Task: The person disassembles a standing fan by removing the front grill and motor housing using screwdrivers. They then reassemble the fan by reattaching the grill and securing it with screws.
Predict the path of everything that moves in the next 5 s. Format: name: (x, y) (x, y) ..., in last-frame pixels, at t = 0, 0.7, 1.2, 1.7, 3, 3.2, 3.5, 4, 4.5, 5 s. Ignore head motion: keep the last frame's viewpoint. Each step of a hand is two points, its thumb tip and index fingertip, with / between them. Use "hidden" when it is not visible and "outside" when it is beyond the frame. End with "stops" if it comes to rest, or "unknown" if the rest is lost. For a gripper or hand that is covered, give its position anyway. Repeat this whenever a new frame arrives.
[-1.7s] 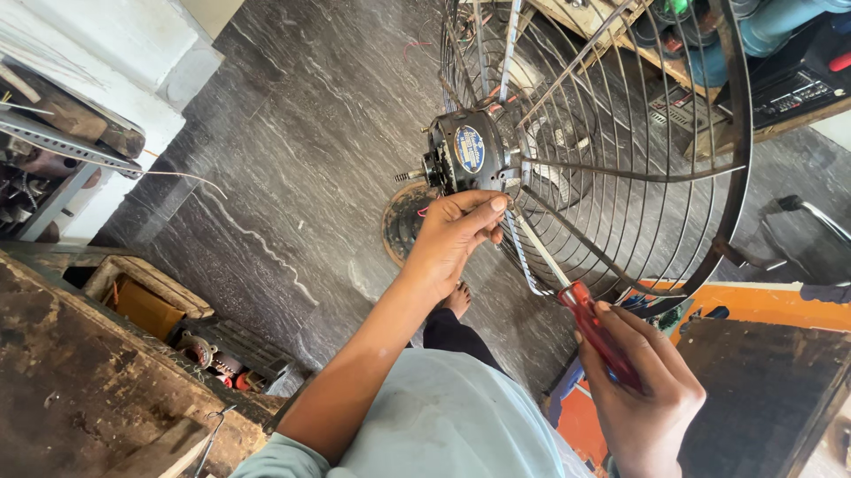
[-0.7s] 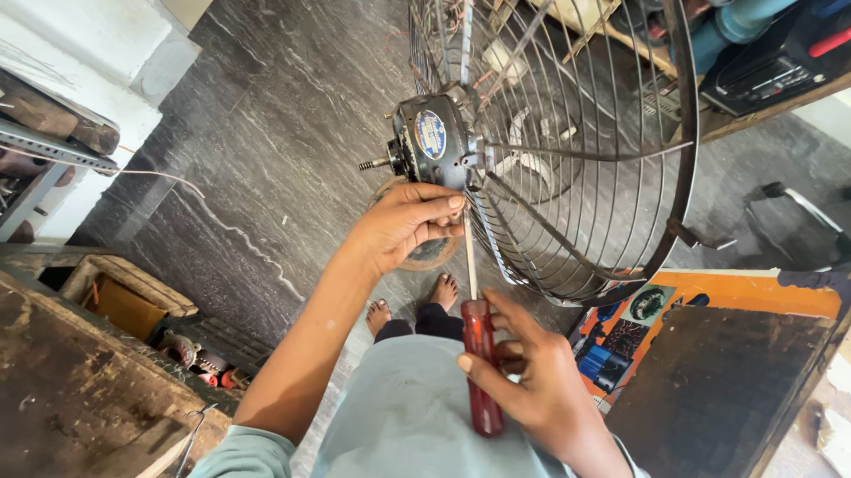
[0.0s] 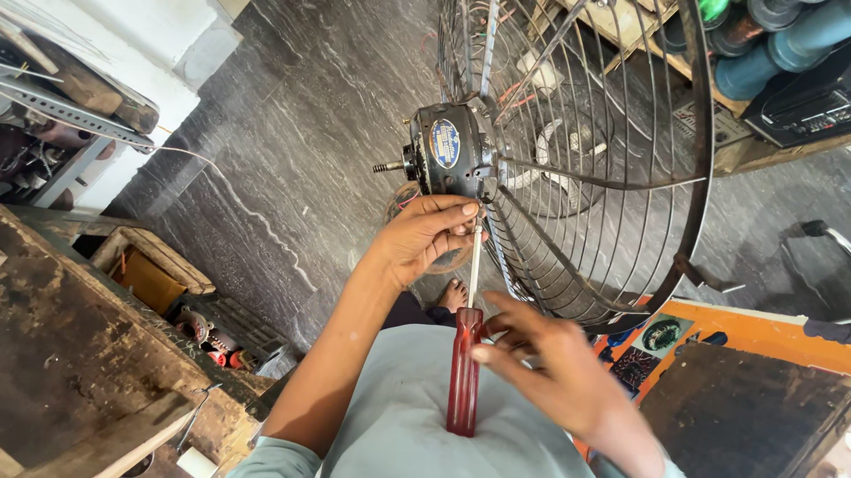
red-handled screwdriver: (468, 325) (466, 322) (467, 321) (472, 315) (469, 305) (468, 304) (464, 303) (453, 305) (463, 321) (554, 371)
standing fan head with rear wire grill: (572, 159) (565, 137) (573, 142) (564, 150) (584, 162) (590, 162) (598, 168) (610, 175) (664, 169) (511, 132)
small metal screw: (480, 212) (483, 209) (481, 205) (486, 203) (483, 195) (484, 196) (480, 198) (459, 194) hidden hidden
left hand: (469, 208)/(481, 213) (470, 206)/(483, 211) (467, 203)/(478, 205) (475, 204)/(487, 205) (470, 201)/(477, 207) (470, 202)/(478, 207) (466, 204)/(472, 211) (443, 215)/(459, 222) (445, 236)/(455, 237) (509, 312)/(516, 318)
right hand: (487, 356)/(491, 296) (670, 218)/(691, 178) (622, 254)/(658, 197) (595, 288)/(636, 218) (602, 334)/(627, 251) (611, 333)/(635, 254) (610, 340)/(640, 259) (622, 383)/(678, 268) (748, 393)/(734, 323) (629, 335)/(625, 322)

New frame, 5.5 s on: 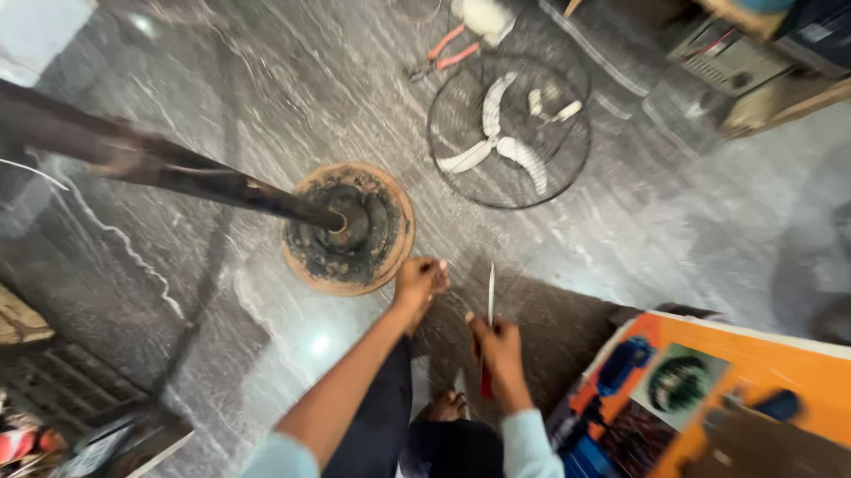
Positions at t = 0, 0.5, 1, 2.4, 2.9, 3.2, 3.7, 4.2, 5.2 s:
red-handled screwdriver: (489, 329) (468, 245) (476, 263) (490, 277) (497, 278) (502, 274) (503, 284) (504, 287) (522, 319)
small metal screw: hidden hidden hidden (483, 229) (474, 234) (481, 236) (481, 240) (481, 242) (512, 253)
left hand: (443, 261)/(444, 267) (448, 235)/(437, 230) (444, 224)/(444, 219) (478, 229)/(483, 228) (468, 227)/(477, 223) (474, 228)/(483, 227) (475, 234)/(481, 235) (479, 235)/(485, 236) (502, 243)/(518, 245)
right hand: (468, 314)/(472, 331) (460, 247)/(464, 243) (465, 260)/(467, 260) (484, 284)/(482, 266) (489, 281)/(488, 271) (495, 283)/(497, 271) (500, 282)/(494, 279) (500, 284)/(493, 283) (523, 332)/(509, 316)

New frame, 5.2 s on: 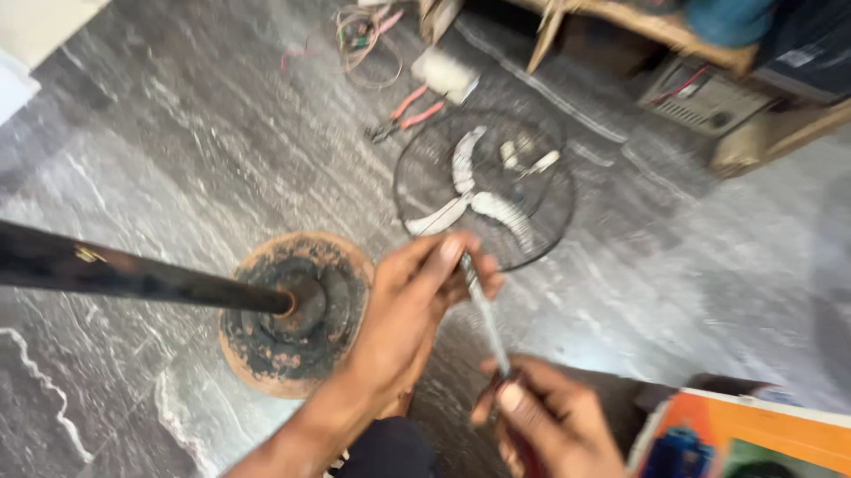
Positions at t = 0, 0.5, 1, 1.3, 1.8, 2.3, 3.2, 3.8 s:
red-handled screwdriver: (505, 372) outside hidden hidden hidden hidden hidden hidden
right hand: (507, 392)/(486, 369) outside unknown

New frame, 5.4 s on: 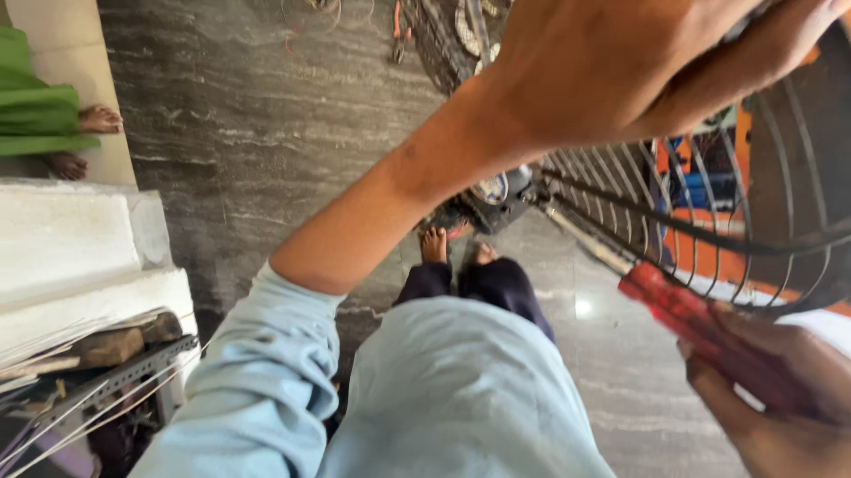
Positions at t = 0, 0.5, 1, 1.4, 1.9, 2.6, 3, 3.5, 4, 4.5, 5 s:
red-handled screwdriver: (648, 284) (619, 284) (653, 317) (641, 326) (638, 329) (624, 335) (628, 341) (627, 335) (617, 334) (609, 341) (620, 344)
standing fan head with rear wire grill: (665, 166) (629, 132) (595, 99) (604, 108) (608, 117) (607, 115) (602, 103) (604, 104) (602, 120) (607, 133) (614, 148)
right hand: (683, 350)/(710, 315) (660, 353)/(709, 329) (685, 365)/(733, 351) (669, 373)/(690, 365) (678, 386)/(720, 377) (699, 374)/(660, 388) (688, 391)/(653, 403) (675, 367)/(689, 384) (663, 363)/(664, 376) (641, 380)/(640, 390) (649, 388)/(697, 395)

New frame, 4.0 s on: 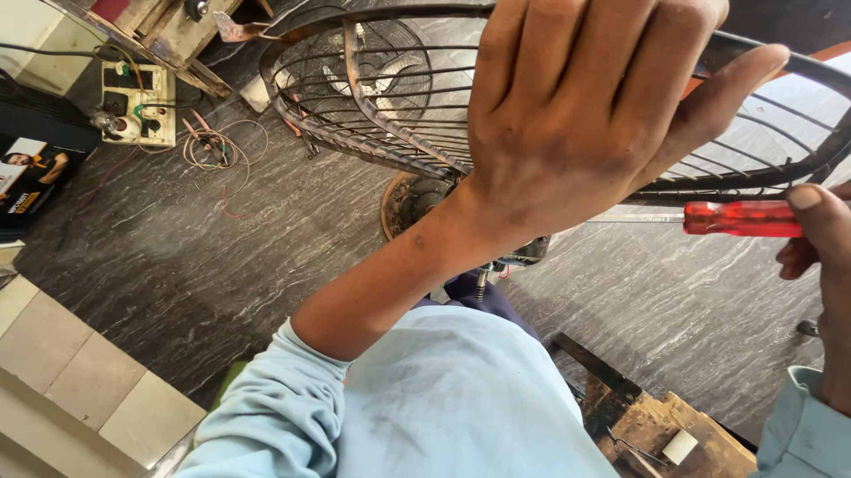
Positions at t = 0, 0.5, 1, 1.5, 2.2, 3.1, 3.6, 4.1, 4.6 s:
red-handled screwdriver: (711, 218) (706, 226) (722, 223) (731, 224) (735, 214) (735, 195) (725, 185) (725, 174) (729, 176)
standing fan head with rear wire grill: (558, 106) (578, 110) (608, 114) (614, 99) (615, 93) (624, 90) (610, 88) (613, 83) (624, 82)
left hand: (770, 56)/outside (759, 60)/outside (761, 38)/(693, 4) (757, 32)/outside (772, 17)/outside outside outside outside outside
right hand: (779, 210)/(788, 217) (771, 236)/(776, 241) (788, 239)/(834, 207) (787, 252)/(794, 212) (805, 208)/(841, 191) (790, 182)/(840, 167) (786, 172)/(826, 166) (789, 160)/(826, 151) (794, 168)/(819, 156)

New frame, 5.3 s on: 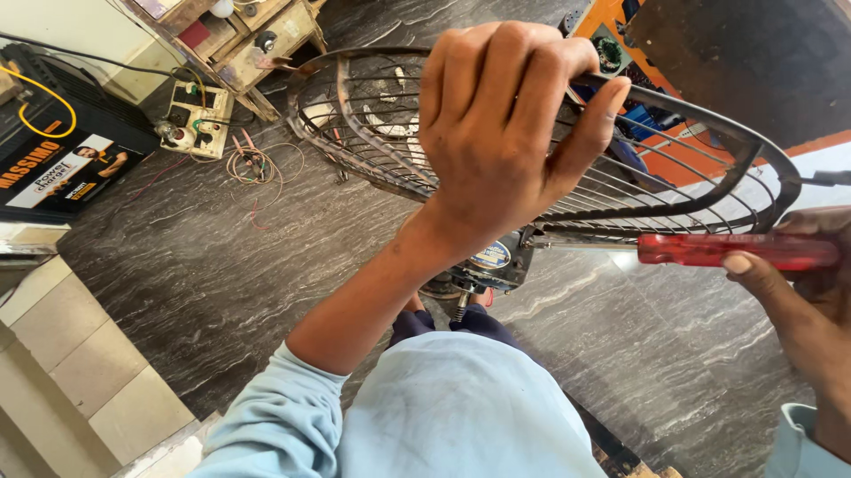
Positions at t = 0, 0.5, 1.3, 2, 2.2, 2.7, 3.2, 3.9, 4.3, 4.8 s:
red-handled screwdriver: (675, 248) (675, 257) (679, 270) (677, 266) (684, 262) (686, 260) (690, 253) (676, 252) (674, 243) (681, 233)
standing fan head with rear wire grill: (539, 146) (547, 148) (555, 151) (557, 145) (562, 144) (563, 145) (561, 139) (544, 136) (544, 136) (544, 126)
left hand: (628, 78)/(582, 66) (635, 80)/(591, 69) (641, 78)/(602, 63) (644, 78)/(605, 63) (653, 76)/(608, 61) (640, 73)/(598, 56) (641, 63)/(601, 48) (581, 236)/(543, 175) (548, 244)/(495, 195) (547, 236)/(535, 212)
right hand: (723, 253)/(751, 243) (732, 264)/(781, 251) (736, 288)/(788, 280) (720, 268)/(759, 257) (739, 283)/(791, 253) (753, 279)/(805, 247) (756, 266)/(801, 251) (753, 278)/(701, 231) (718, 268)/(700, 219) (715, 264)/(694, 211)

